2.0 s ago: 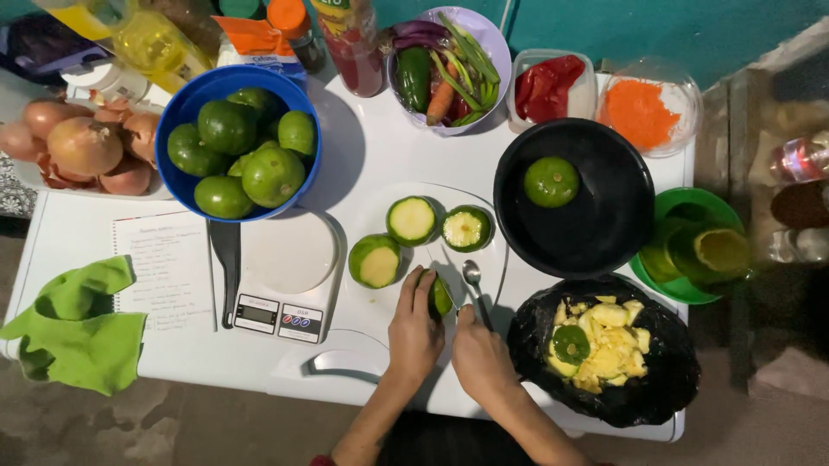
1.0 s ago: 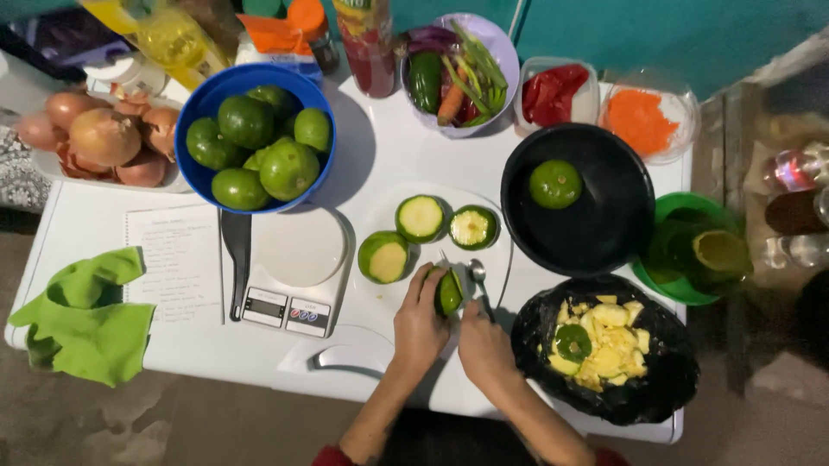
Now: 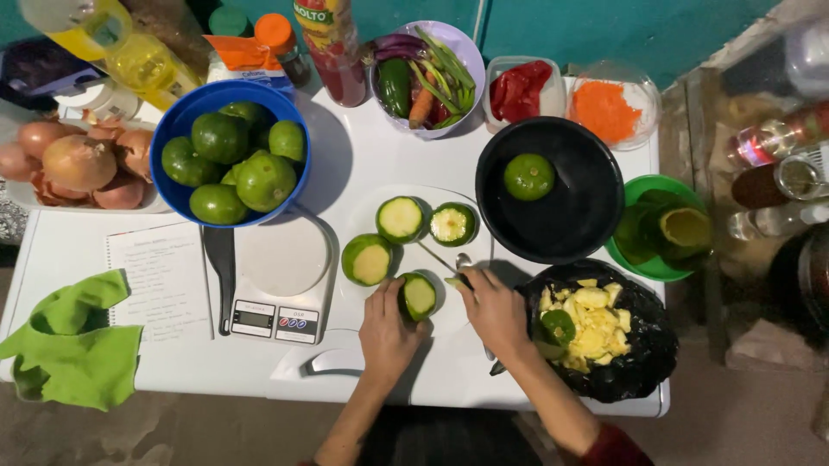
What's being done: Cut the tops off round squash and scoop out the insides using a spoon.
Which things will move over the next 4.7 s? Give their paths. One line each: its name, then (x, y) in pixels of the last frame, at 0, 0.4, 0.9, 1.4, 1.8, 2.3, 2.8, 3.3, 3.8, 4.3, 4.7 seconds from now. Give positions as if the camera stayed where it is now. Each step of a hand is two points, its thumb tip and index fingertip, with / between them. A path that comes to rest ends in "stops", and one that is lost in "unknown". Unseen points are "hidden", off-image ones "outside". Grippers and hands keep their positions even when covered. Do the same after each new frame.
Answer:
black-handled knife: (448, 267) (600, 288) (649, 296) (460, 281) (406, 254) (438, 249) (442, 245) (423, 183) (464, 269) (418, 211) (469, 196)
round green squash: (414, 296) (437, 258) (428, 265) (428, 265) (421, 271) (428, 264) (433, 269) (432, 210) (440, 227) (432, 246) (453, 234)
round green squash: (528, 177) (528, 177) (530, 172) (381, 261) (372, 314) (392, 317) (390, 319) (398, 301) (432, 281) (430, 292) (425, 295)
squash top slice: (460, 281) (568, 323) stops
left hand: (419, 322)/(400, 278) (442, 277)/(454, 231) (538, 203)/(558, 164) (407, 282)/(360, 234) (394, 346)/(350, 292) (411, 339)/(369, 302) (388, 330)/(383, 298) (372, 302)/(399, 285) (460, 294)/(420, 265) (450, 310)/(414, 268) (444, 323)/(414, 268)
right hand: (461, 287)/(465, 269) (591, 321)/(610, 304) (620, 328)/(637, 311) (446, 304)/(461, 272) (412, 291)/(417, 256) (418, 287)/(441, 247) (422, 289)/(443, 240) (419, 241)/(439, 186) (464, 294)/(468, 279) (430, 259)/(433, 212) (442, 245)/(461, 215)

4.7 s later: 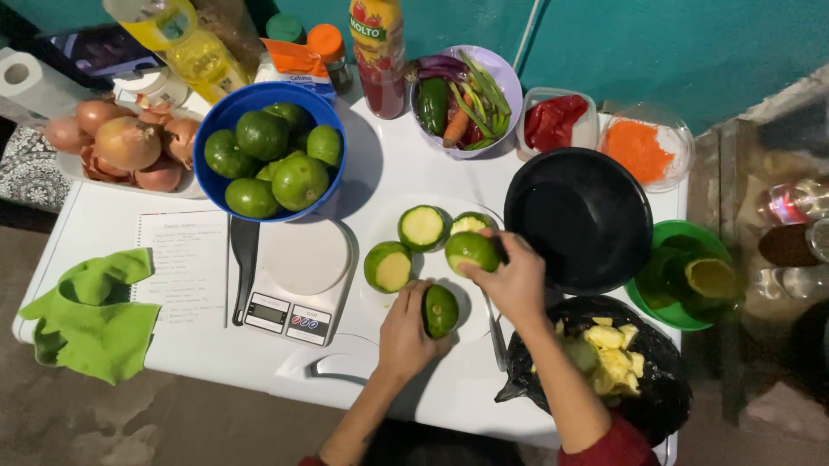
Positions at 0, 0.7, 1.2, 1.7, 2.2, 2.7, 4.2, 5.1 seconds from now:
black-handled knife: (490, 219) (575, 206) (611, 209) (509, 304) (461, 316) (455, 308) (448, 296) (461, 272)
round green squash: (473, 254) (536, 244) stops
round green squash: (438, 311) (448, 288) (448, 288) (447, 297) (447, 298) (444, 300) (440, 301) (443, 315)
left hand: (453, 341)/(430, 282) (427, 329)/(401, 285) (424, 322)/(420, 271) (439, 323)/(449, 263) (444, 329)/(441, 270) (440, 320)/(438, 271) (452, 316)/(430, 273) (456, 343)/(434, 287)
right hand: (461, 264)/(483, 236) (555, 222)/(564, 228) (588, 228)/(598, 228) (497, 337)/(502, 318) (468, 349)/(476, 343) (464, 342)/(472, 334) (461, 339)/(465, 322) (459, 315)/(465, 289)

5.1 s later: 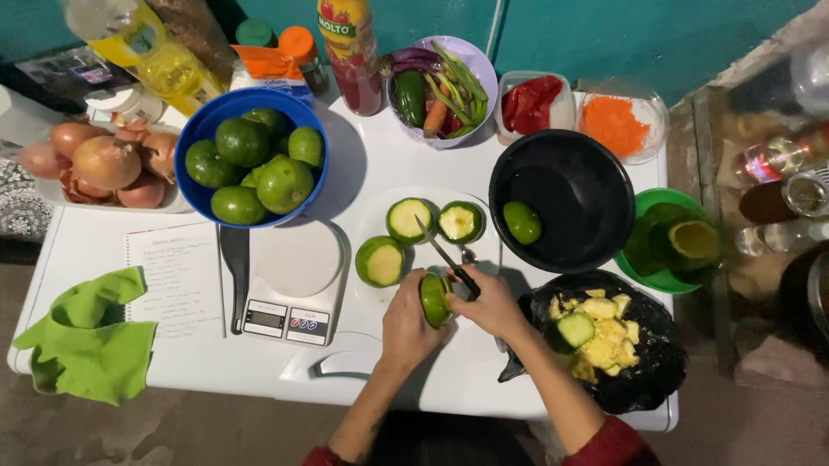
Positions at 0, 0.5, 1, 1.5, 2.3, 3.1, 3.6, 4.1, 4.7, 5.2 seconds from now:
black-handled knife: (447, 256) (575, 244) (653, 294) (479, 286) (460, 298) stops
metal spoon: (474, 269) (474, 269) (474, 269) (474, 269) (474, 269) (520, 308) (658, 343) (681, 368) (641, 342) (612, 307)
round green squash: (433, 299) (427, 293) (424, 292) (425, 299) (426, 309) (453, 327) (555, 350) (540, 327) (562, 383) (536, 375)
squash top slice: (448, 293) (538, 281) (580, 326) stops
left hand: (448, 325)/(421, 272) (451, 317)/(409, 266) (446, 316)/(407, 269) (443, 331)/(400, 277) (437, 320)/(401, 297) (423, 313)/(455, 309) (539, 334)/(554, 326) (528, 320)/(534, 296) (533, 368)/(554, 341) (519, 367)/(526, 348)
right hand: (449, 297)/(452, 272) (539, 279)/(546, 271) (633, 313)/(640, 302) (479, 310)/(485, 295) (482, 302)/(490, 285) (519, 317)/(525, 312) (632, 355)/(645, 339) (644, 359)/(645, 346) (627, 344)/(611, 336) (607, 303)/(591, 279)

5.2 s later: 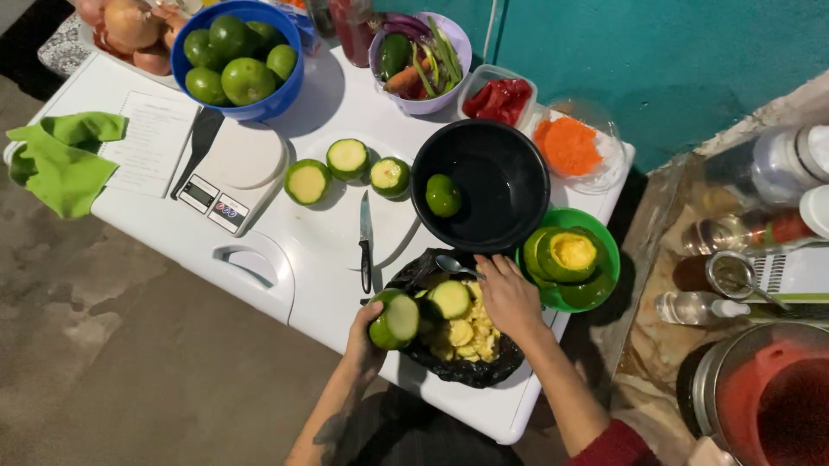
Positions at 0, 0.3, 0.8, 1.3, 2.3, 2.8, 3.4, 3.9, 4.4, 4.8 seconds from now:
metal spoon: (470, 272) (467, 270) (468, 283) (507, 336) (511, 344) (509, 339) (501, 358) (501, 351) (497, 360) (481, 383)
round green squash: (392, 318) (372, 311) (401, 316) (439, 325) (449, 326) (445, 333) (448, 320) (444, 323) (448, 326) (437, 323)
left hand: (378, 302)/(399, 296) (354, 297)/(379, 288) (380, 299)/(417, 288) (423, 289)/(451, 292) (450, 309)/(461, 290) (447, 288)/(467, 289) (453, 314)/(461, 293) (435, 292)/(463, 287) (451, 310)/(465, 294) (446, 324)/(450, 297)
right hand: (482, 279)/(478, 254) (482, 279)/(476, 252) (473, 294)/(477, 282) (490, 338)/(485, 313) (482, 323)/(492, 330) (484, 342)/(484, 323) (475, 338)/(477, 348) (472, 334)/(479, 336) (474, 338)/(476, 346) (462, 345)/(462, 357)

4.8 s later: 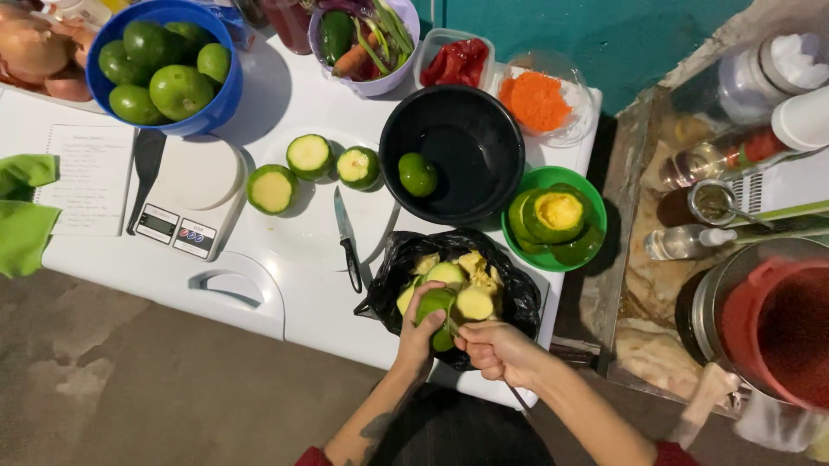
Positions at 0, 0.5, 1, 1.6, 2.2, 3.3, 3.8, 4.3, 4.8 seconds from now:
metal spoon: (492, 365) (502, 326) (500, 319) (501, 309) (492, 341) (496, 333) (514, 323) (495, 365) (524, 321)
round green squash: (438, 317) (420, 318) (439, 321) (437, 316) (436, 316) (437, 307) (441, 307) (441, 315) (414, 305)
left hand: (447, 316)/(445, 288) (402, 295)/(424, 286) (430, 295)/(443, 284) (427, 288)/(445, 285) (442, 335)/(446, 285) (437, 308)/(441, 280) (437, 284)/(454, 277) (443, 312)/(444, 285) (396, 289)/(408, 274)
right hand: (467, 331)/(469, 344) (467, 322)/(469, 312) (468, 322)/(461, 307) (466, 318)/(457, 302) (461, 337)/(463, 347) (459, 327)/(463, 340) (470, 326)/(474, 323) (464, 332)/(466, 340) (486, 312)/(488, 301)

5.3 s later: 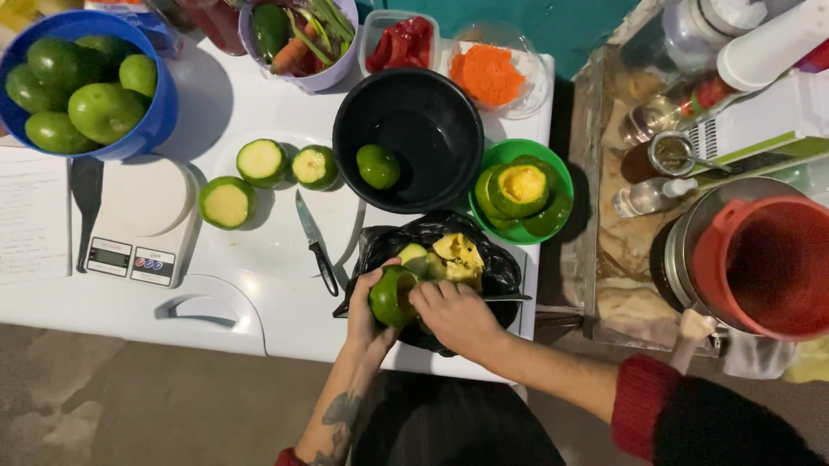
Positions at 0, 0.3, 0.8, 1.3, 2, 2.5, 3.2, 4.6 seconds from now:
metal spoon: (473, 298) (471, 287) (476, 290) (463, 313) (509, 296) (479, 308) (475, 290) (498, 278)
round green squash: (394, 296) (396, 296) (407, 293) (411, 292) (379, 294) (398, 308) (405, 303) (425, 309)
left hand: (375, 270)/(396, 259) (384, 267)/(403, 257) (393, 268)/(411, 258) (404, 278)/(418, 258) (346, 273)/(381, 256) (374, 278)/(408, 274) (388, 271)/(421, 272) (406, 271)/(435, 279)
right hand: (428, 312)/(422, 294) (433, 301)/(424, 284) (437, 301)/(433, 285) (431, 309)/(438, 319) (483, 297)/(481, 286) (429, 307)/(430, 293) (433, 309)/(433, 289) (450, 299)/(448, 291)

